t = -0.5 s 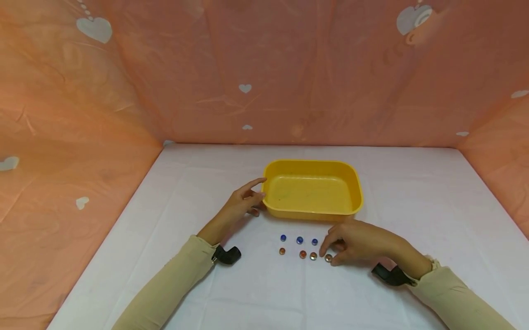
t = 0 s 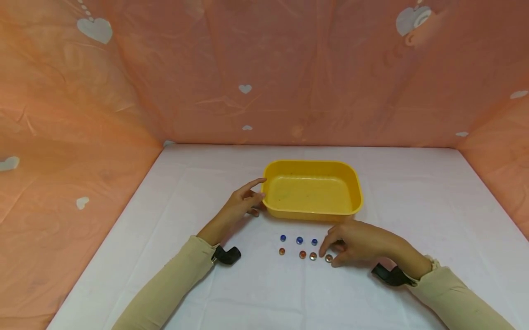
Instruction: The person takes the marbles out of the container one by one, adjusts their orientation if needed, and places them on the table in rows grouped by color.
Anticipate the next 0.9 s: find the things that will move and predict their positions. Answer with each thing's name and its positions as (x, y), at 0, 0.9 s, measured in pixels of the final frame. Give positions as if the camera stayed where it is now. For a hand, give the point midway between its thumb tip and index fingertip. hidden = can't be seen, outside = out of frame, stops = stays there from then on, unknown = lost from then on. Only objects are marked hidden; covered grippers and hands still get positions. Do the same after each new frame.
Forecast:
right hand: (324, 263) (295, 203)

